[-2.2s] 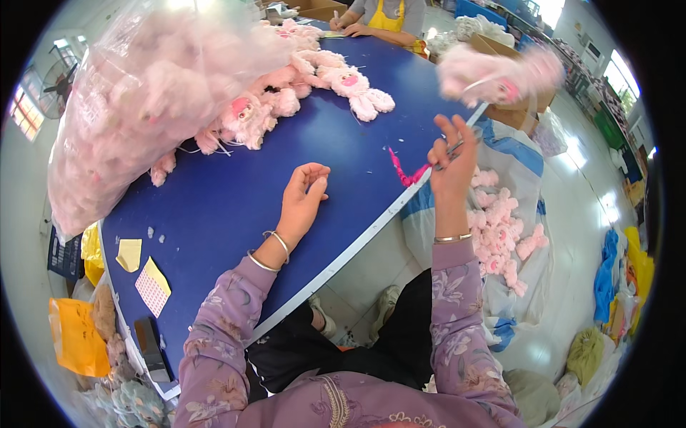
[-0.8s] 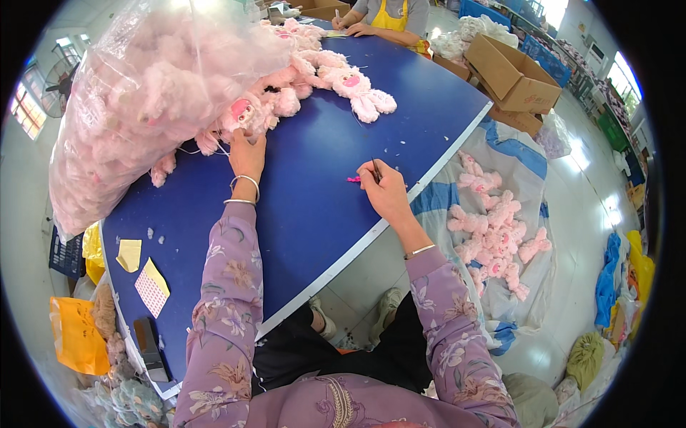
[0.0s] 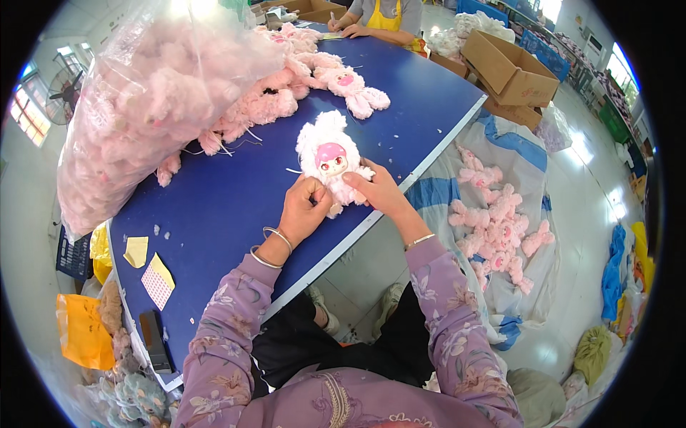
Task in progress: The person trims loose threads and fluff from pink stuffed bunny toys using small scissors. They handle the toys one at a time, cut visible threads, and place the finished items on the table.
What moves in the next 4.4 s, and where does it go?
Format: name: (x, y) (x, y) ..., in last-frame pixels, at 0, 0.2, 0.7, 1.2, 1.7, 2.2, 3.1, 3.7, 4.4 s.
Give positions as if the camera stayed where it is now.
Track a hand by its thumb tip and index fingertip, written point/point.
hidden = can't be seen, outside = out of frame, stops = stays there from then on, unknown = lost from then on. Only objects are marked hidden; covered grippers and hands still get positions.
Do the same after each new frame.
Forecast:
small scissors with pink cord: (370, 169) (369, 170) (368, 172) (365, 174) (467, 136) hidden hidden hidden hidden
pink plush bunny: (332, 163) (337, 163) (327, 164) (332, 172) (506, 65) hidden hidden hidden hidden
pink plush bunny: (345, 82) (345, 82) (345, 82) (345, 82) (345, 82) (345, 82) (349, 94) (361, 123) (337, 151)
left hand: (327, 192)/(315, 199) (321, 181)/(316, 175) (314, 177)/(322, 162) (322, 190)/(325, 171) (321, 181)/(326, 171) (348, 148)/(346, 127) (359, 130)/(347, 127) (346, 166)/(347, 153) (326, 200)/(334, 172)
right hand: (345, 175)/(344, 169) (349, 178)/(346, 171) (344, 178)/(349, 175) (351, 184)/(344, 180) (465, 111)/(451, 109) (378, 149)/(374, 157) (373, 147)/(371, 157) (376, 147)/(372, 153) (344, 194)/(349, 166)

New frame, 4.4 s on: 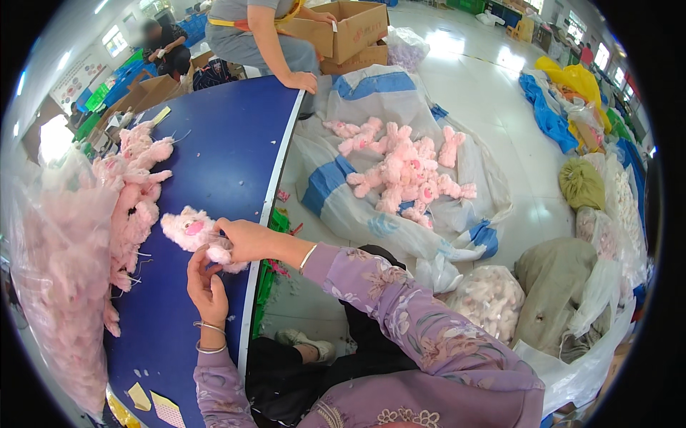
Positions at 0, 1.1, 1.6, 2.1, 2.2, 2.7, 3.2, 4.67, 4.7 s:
small scissors with pink cord: hidden (220, 230) (239, 206) (237, 232) (235, 225) (225, 231) (217, 237) (226, 216) (230, 205)
pink plush bunny: (196, 231) (222, 265) (237, 241) (235, 246) (230, 244) (199, 230) (188, 235) (187, 224) (189, 204)
left hand: (214, 276)/(203, 250) (217, 264)/(210, 247) (222, 253)/(222, 241) (193, 249)/(199, 238) (186, 250)/(194, 236) (204, 263)/(206, 245) (186, 258)/(197, 245) (195, 258)/(200, 240) (196, 256)/(201, 237)
right hand: (229, 257)/(219, 231) (209, 246)/(221, 243) (225, 214)/(233, 225) (232, 253)/(237, 250) (226, 246)/(230, 242) (201, 261)/(197, 252) (207, 247)/(213, 232) (213, 225)/(220, 221) (214, 216)/(221, 212)

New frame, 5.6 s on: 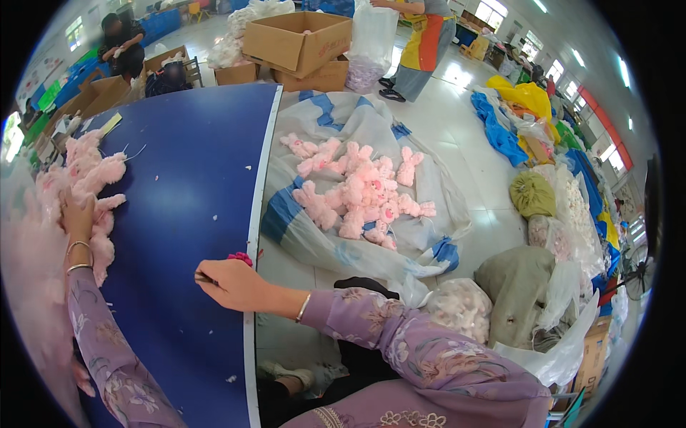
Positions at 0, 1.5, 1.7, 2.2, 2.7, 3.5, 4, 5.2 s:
small scissors with pink cord: (205, 279) hidden hidden (228, 187) (201, 190) (207, 198) hidden (200, 308)
pink plush bunny: hidden (205, 193) (220, 192) (217, 183) (214, 178) (216, 207) (207, 223) (156, 305)
pink plush bunny: hidden (150, 254) (160, 264) (157, 258) stops
pink plush bunny: hidden (106, 337) (117, 352) stops
left hand: (87, 197)/(68, 184) (179, 311)/(160, 287) (206, 322)/(177, 297) (237, 325)/(224, 305) (235, 325)/(226, 307) (236, 325)/(231, 314) unknown
right hand: (201, 283)/(205, 280) (202, 258)/(201, 263) (205, 242)/(203, 242) (211, 207)/(231, 185) (193, 208)/(202, 182) (198, 207)/(211, 199) (211, 225)/(235, 208) (195, 316)/(189, 304)

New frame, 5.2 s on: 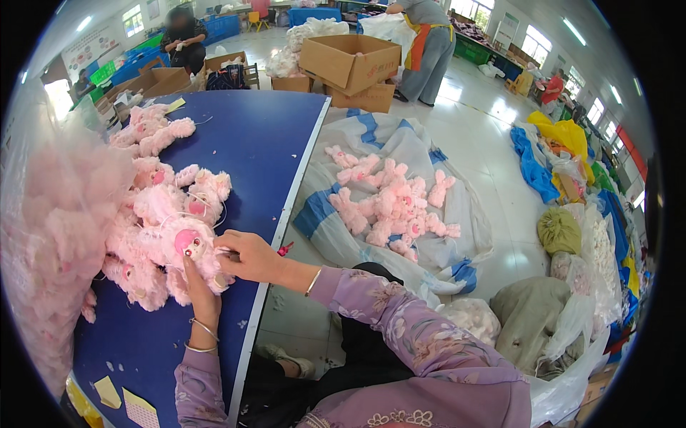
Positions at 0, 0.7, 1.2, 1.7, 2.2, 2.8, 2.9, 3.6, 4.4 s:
small scissors with pink cord: (228, 254) (233, 234) (239, 227) (227, 215) (239, 188) (192, 265) (195, 272) (233, 241) (247, 257)
pink plush bunny: (190, 244) (196, 234) (196, 237) (335, 122) hidden hidden hidden hidden hidden
pink plush bunny: (204, 200) (204, 200) (204, 200) (204, 200) (215, 205) (211, 255) (211, 256) (222, 260) (210, 275)
left hand: (186, 258)/(203, 246) (199, 260)/(197, 243) (213, 263)/(206, 246) (247, 264)/(253, 268) (234, 264)/(237, 262) (224, 272)/(208, 256) (222, 271)/(207, 254) (200, 263)/(214, 246) (192, 241)/(202, 236)
right hand: (222, 259)/(220, 248) (219, 247)/(218, 245) (226, 236)/(228, 228) (212, 226)/(224, 217) (235, 207)/(233, 206) (191, 285)/(185, 280) (195, 288)/(187, 282) (228, 266)/(226, 234) (241, 279)/(238, 267)

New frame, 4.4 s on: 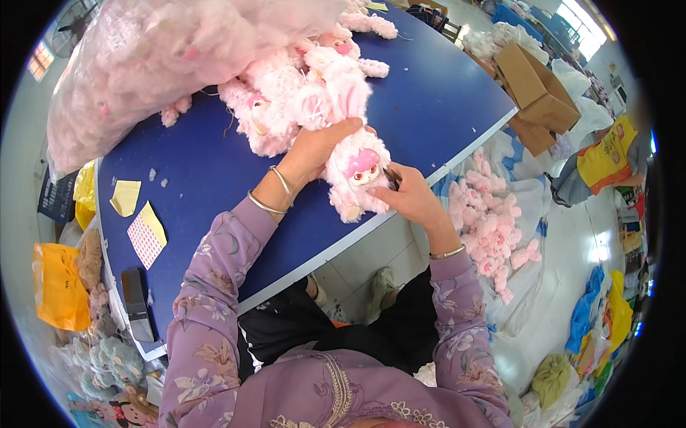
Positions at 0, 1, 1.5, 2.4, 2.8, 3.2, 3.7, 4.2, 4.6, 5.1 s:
small scissors with pink cord: (392, 178) (409, 156) (412, 158) (430, 140) (410, 138) (420, 137) (432, 136) hidden hidden hidden
pink plush bunny: (357, 166) (379, 128) (384, 130) (541, 144) hidden hidden hidden hidden hidden hidden
pink plush bunny: (323, 114) (323, 114) (323, 114) (323, 114) (335, 120) (379, 128) (411, 109) (417, 109) (403, 107) (365, 131)
left hand: (359, 124)/(367, 127) (364, 149)/(372, 127) (366, 147)/(372, 132) (357, 145)/(362, 119) (331, 134)/(313, 102) (384, 187)/(389, 175) (362, 155)/(363, 141) (367, 166)/(372, 155) (357, 148)/(350, 119) (365, 153)/(369, 141)
right hand: (371, 191)/(373, 179) (387, 155)/(384, 148) (388, 158)/(387, 149) (412, 133)/(411, 131) (391, 136)/(390, 135) (391, 152)/(408, 133) (421, 130)/(432, 115) (381, 126)/(396, 114) (392, 149)/(407, 147) (387, 160)/(398, 132)

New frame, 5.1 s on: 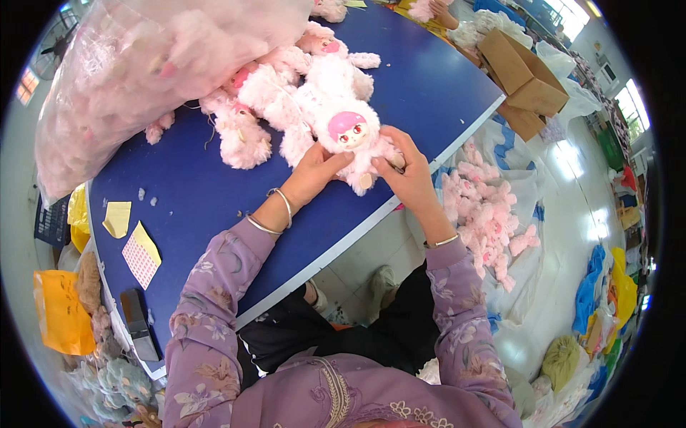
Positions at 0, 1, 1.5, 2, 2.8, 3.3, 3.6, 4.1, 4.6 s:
small scissors with pink cord: hidden hidden hidden hidden (397, 138) (413, 144) (445, 131) (396, 152) (390, 161)
pink plush bunny: (349, 133) (342, 127) (344, 124) (347, 129) (519, 168) hidden hidden hidden hidden
pink plush bunny: (273, 102) (273, 102) (273, 102) (273, 102) (294, 104) (337, 139) (347, 151) (347, 151) (350, 140)
left hand: (351, 156)/(355, 143) (345, 145)/(342, 126) (337, 143)/(340, 125) (342, 151)/(345, 129) (337, 156)/(340, 140) (337, 154)/(336, 114) (354, 157)/(347, 136) (359, 159)/(358, 137) (362, 155)/(356, 125)
right hand: (374, 161)/(384, 131) (375, 162)/(377, 152) (363, 162)/(367, 156) (364, 165)/(368, 147) (377, 135)/(381, 131) (383, 146)/(378, 145) (426, 120)/(415, 105) (379, 150)/(373, 151) (366, 168)/(367, 155)

